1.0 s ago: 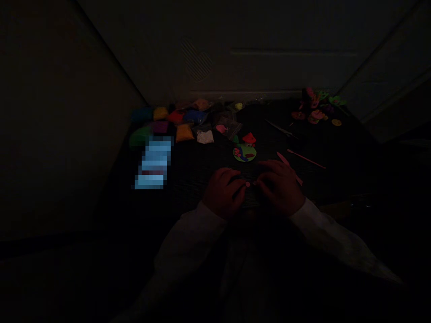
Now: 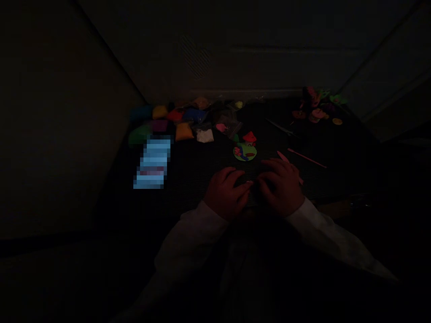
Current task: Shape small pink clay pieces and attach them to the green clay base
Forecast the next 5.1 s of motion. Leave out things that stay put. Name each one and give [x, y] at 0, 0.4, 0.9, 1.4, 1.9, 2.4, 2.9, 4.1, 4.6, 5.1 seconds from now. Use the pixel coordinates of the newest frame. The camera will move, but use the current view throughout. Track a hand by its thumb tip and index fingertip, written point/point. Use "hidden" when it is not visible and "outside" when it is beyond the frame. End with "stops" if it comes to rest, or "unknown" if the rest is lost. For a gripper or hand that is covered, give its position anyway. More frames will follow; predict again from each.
small pink clay piece: [251, 182] [249, 183] [250, 183] [249, 183] [248, 183] [249, 182] [251, 183] hidden [227, 170] [227, 170]
left hand: [246, 193]/[253, 183] [247, 193]/[253, 183] [247, 193]/[253, 183] [245, 191]/[251, 183] [245, 191]/[249, 184] [246, 192]/[251, 183] [246, 192]/[252, 183] [236, 182]/[239, 177] [213, 174]/[215, 170] [217, 176]/[220, 171]
right hand: [261, 182]/[258, 179] [261, 189]/[255, 181] [261, 191]/[255, 183] [262, 191]/[254, 183] [261, 192]/[252, 182] [261, 192]/[253, 182] [262, 190]/[255, 182] [281, 169]/[278, 159] [280, 172]/[277, 169] [274, 172]/[270, 162]

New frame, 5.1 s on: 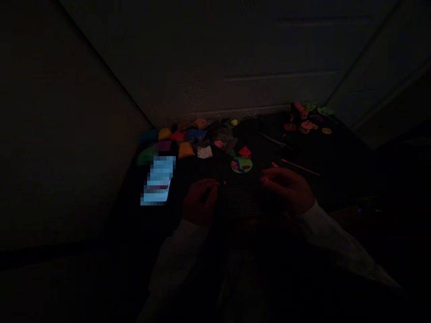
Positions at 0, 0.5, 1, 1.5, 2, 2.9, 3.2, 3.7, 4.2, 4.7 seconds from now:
right hand: [264, 183]/[262, 174] [262, 190]/[263, 187] [245, 202]/[247, 195] [252, 214]/[245, 202] [250, 214]/[243, 199] [247, 202]/[243, 197] [249, 200]/[248, 198] [252, 205]/[246, 196] [254, 211]/[247, 198] [254, 210]/[248, 195]

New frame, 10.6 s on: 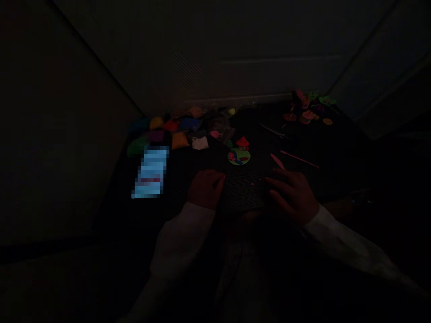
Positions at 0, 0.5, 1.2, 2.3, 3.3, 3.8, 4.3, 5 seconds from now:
left hand: [225, 178]/[226, 177] [243, 192]/[243, 191] [235, 193]/[238, 186] [230, 186]/[230, 183] [229, 187]/[228, 184] [223, 184]/[222, 181] stops
right hand: [272, 194]/[267, 179] [258, 199]/[254, 191] [262, 198]/[255, 183] [257, 203]/[249, 188] stops

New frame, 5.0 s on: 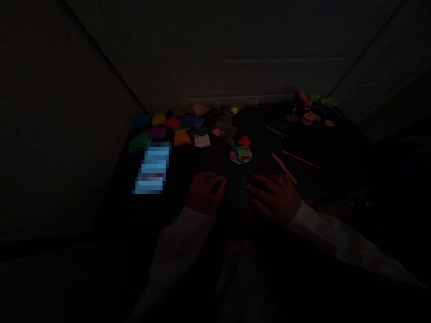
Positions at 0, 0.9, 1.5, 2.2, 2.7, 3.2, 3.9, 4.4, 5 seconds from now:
left hand: [224, 183]/[224, 180] [230, 177]/[230, 175] [242, 178]/[242, 177] [241, 179]/[241, 178] [238, 179]/[237, 178] [233, 183]/[240, 177] [233, 183]/[239, 177] [234, 186]/[241, 179] [233, 186]/[240, 180]
right hand: [255, 203]/[248, 187] [272, 183]/[254, 169] [258, 194]/[245, 174] [271, 184]/[263, 172] [252, 191]/[243, 177] [251, 189]/[242, 176] [250, 192]/[242, 181] [250, 189]/[243, 177] [249, 188]/[242, 175]

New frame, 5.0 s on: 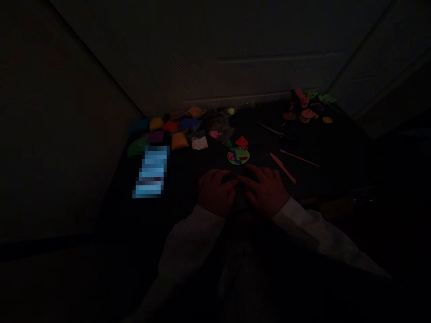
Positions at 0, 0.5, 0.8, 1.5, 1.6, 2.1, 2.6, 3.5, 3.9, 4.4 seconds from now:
right hand: [247, 189]/[239, 176] [248, 191]/[239, 180] [260, 186]/[252, 175] [265, 193]/[259, 179] [266, 193]/[259, 181] [264, 184]/[262, 179] [251, 189]/[247, 183] [252, 197]/[246, 186] stops

